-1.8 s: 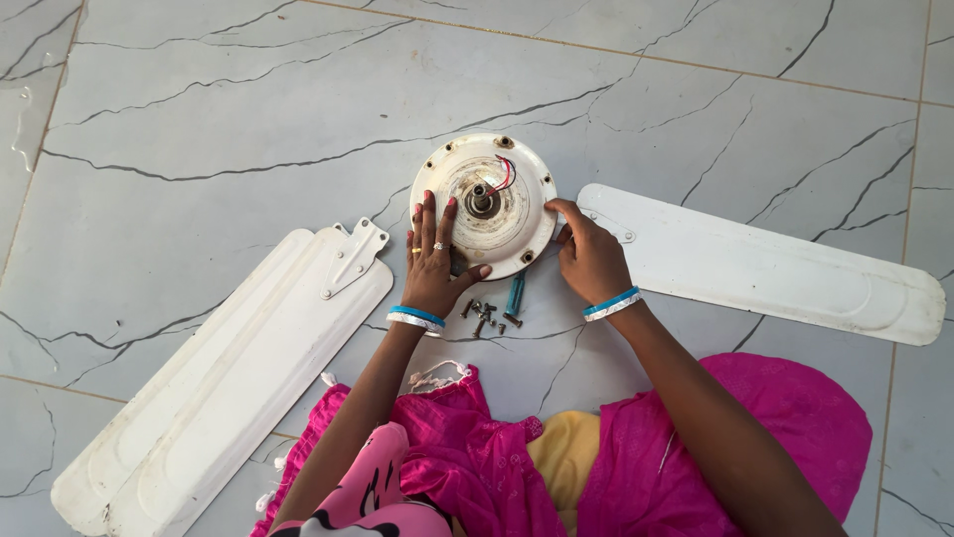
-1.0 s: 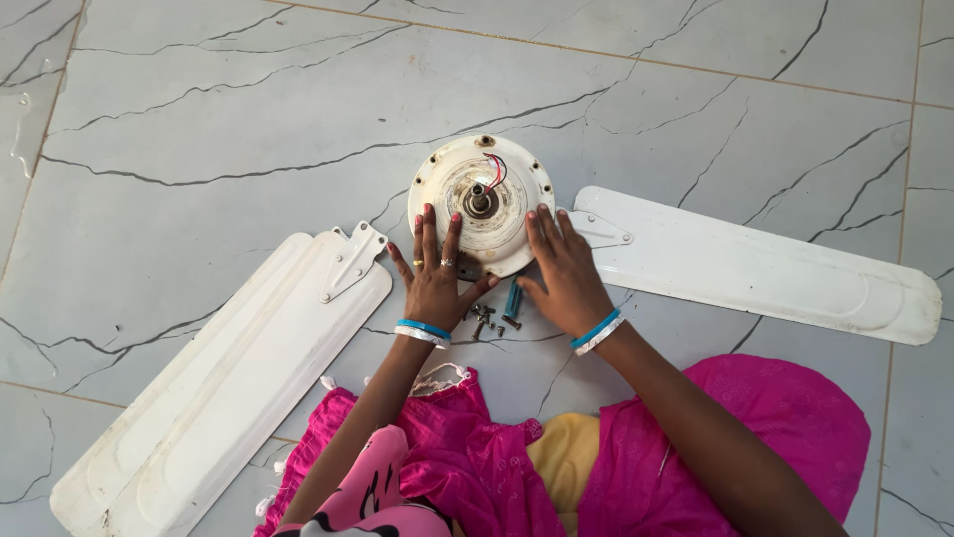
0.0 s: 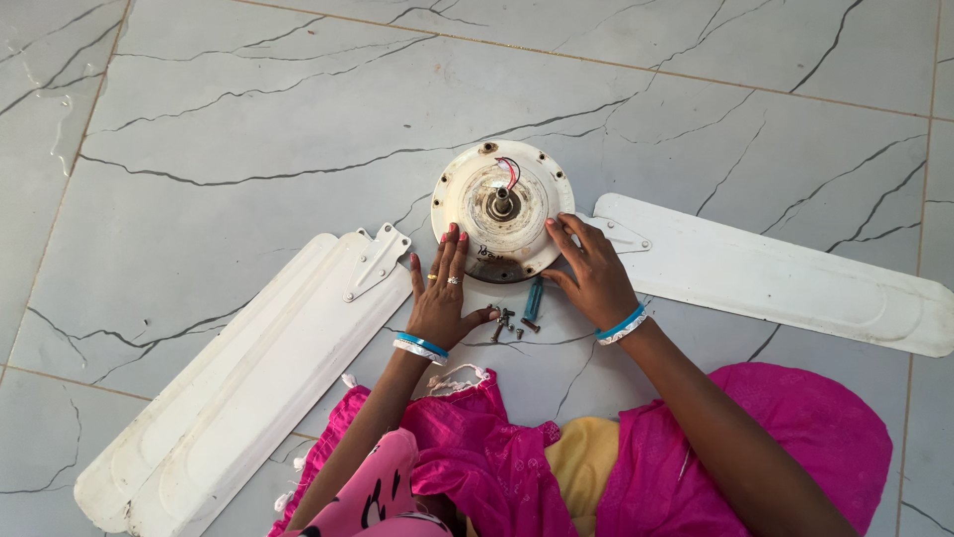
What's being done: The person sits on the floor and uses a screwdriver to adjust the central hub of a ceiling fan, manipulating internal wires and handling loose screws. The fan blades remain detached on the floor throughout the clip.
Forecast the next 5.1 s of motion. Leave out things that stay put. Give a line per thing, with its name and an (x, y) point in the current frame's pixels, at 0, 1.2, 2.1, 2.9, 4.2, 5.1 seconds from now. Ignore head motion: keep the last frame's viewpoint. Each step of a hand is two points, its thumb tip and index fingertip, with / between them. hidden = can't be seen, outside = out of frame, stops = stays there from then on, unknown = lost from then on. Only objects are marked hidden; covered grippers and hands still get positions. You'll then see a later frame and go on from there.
round white fan motor hub with red wires: (502, 210) (501, 211) (502, 216) (503, 221) stops
left hand: (502, 322)/(461, 236) (490, 278)/(451, 218) (492, 279)/(453, 219) (474, 282)/(466, 215) (533, 212)/(528, 211) (526, 214)/(515, 215)
right hand: (542, 279)/(550, 218) (519, 289)/(542, 219) (524, 295)/(544, 225) (528, 284)/(531, 236) (531, 274)/(540, 216) (528, 272)/(542, 214)

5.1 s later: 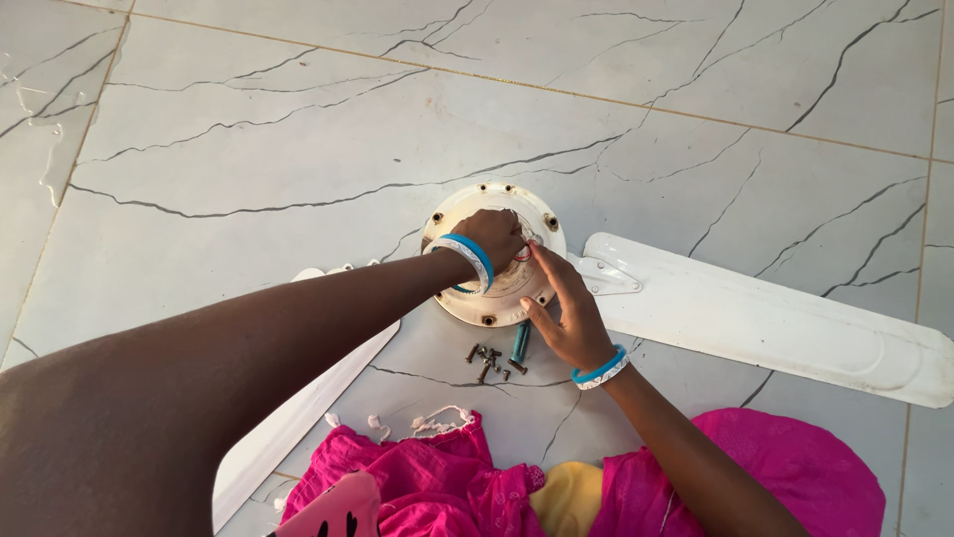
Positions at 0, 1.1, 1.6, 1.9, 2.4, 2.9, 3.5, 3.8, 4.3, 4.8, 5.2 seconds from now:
left hand: (521, 243)/(510, 243) (517, 248)/(509, 249) (519, 247)/(513, 253) (512, 253)/(506, 258) (518, 255)/(514, 255) (532, 272)/(526, 266) (533, 273)/(534, 269) (542, 274)/(539, 265) (540, 276)/(538, 264) (535, 274)/(535, 266) (533, 286)/(532, 274)
right hand: (522, 301)/(535, 244) (526, 302)/(535, 249) (526, 298)/(535, 250) (528, 295)/(533, 253) (531, 290)/(536, 256) (531, 282)/(536, 275) (544, 273)/(546, 268) (548, 275)/(553, 267) (551, 275)/(556, 259) (547, 275)/(547, 271) (541, 283)/(544, 277)

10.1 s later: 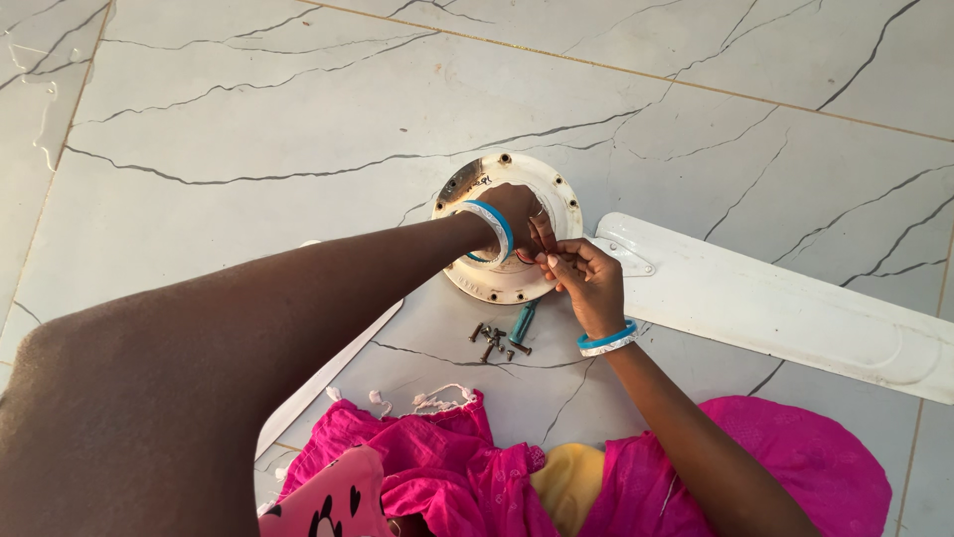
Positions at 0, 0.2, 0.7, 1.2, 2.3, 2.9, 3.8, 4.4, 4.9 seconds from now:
left hand: (529, 263)/(549, 250) (530, 263)/(546, 251) (541, 253)/(549, 246) (538, 259)/(543, 248) (545, 253)/(551, 243) (543, 264)/(543, 251) (535, 258)/(538, 243) (554, 239)/(546, 232) (523, 249)/(526, 200)
right hand: (551, 257)/(548, 252) (551, 257)/(547, 252) (540, 266)/(547, 253) (543, 263)/(548, 257) (553, 256)/(548, 250) (543, 263)/(547, 250) (543, 263)/(544, 253) (551, 259)/(552, 245) (539, 277)/(560, 217)

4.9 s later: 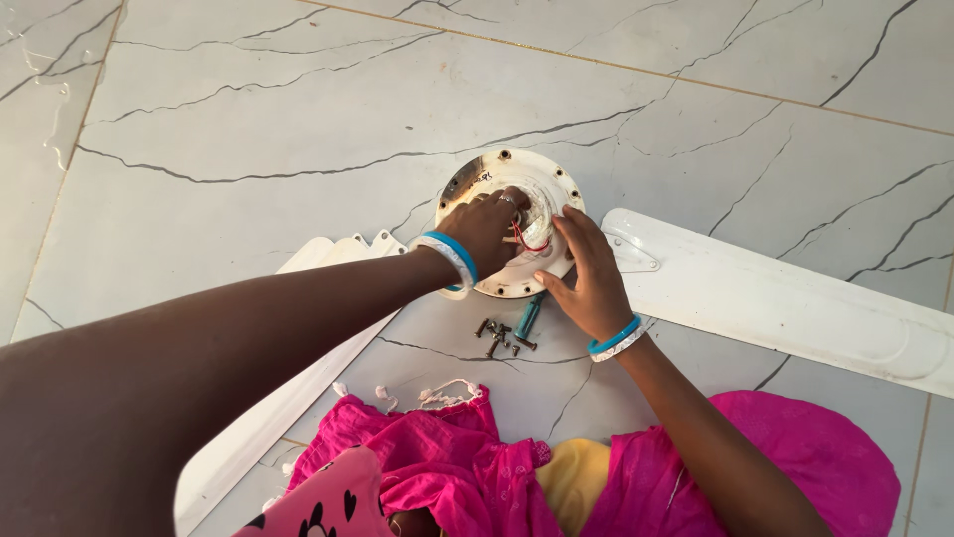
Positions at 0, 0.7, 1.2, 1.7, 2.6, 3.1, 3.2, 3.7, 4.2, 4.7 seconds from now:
white fan blade with bracket: (283, 400) (283, 400) (283, 400) (283, 400) (249, 392) (250, 379) (266, 380) (313, 391) stops
left hand: (521, 248)/(523, 200) (477, 285)/(493, 207) (441, 293)/(483, 216) (439, 298)/(486, 222) (386, 286)/(379, 227) (367, 262)/(349, 245) (364, 266)/(340, 280) (387, 287)/(376, 300) stops
right hand: (537, 274)/(556, 215) (517, 286)/(549, 210) (517, 299)/(536, 216) (519, 297)/(535, 221) (401, 265)/(407, 235) (407, 246)/(410, 244) (423, 247)/(425, 242) (484, 263)/(483, 240) (518, 285)/(501, 251) (504, 287)/(495, 246)

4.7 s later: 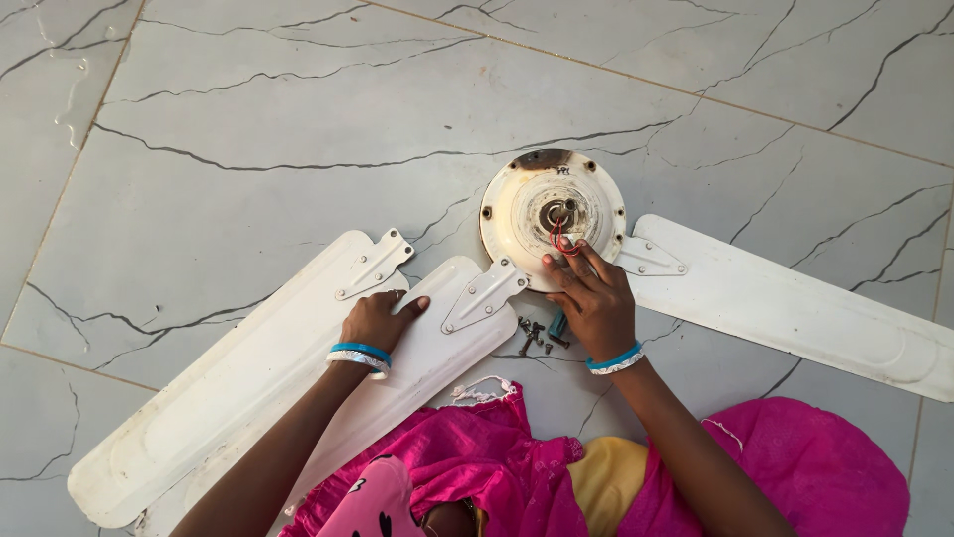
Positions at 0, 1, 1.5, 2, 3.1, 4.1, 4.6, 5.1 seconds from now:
white fan blade with bracket: (358, 395) (366, 393) (362, 390) (362, 389) (353, 391) (359, 397) (382, 405) (384, 412)
small dark screw: hidden hidden hidden hidden (545, 299) (566, 273) stops
left hand: (430, 297)/(405, 300) (428, 295)/(406, 316) (427, 293)/(406, 311) (427, 294)/(403, 322) (427, 297)/(404, 305) (431, 300)/(406, 302) (440, 312)/(419, 335) (440, 316)/(414, 324)
right hand: (547, 296)/(545, 257) (540, 319)/(534, 311) (532, 332)/(537, 315) (520, 340)/(519, 330) (561, 295)/(546, 299) (569, 276)/(564, 272) stops

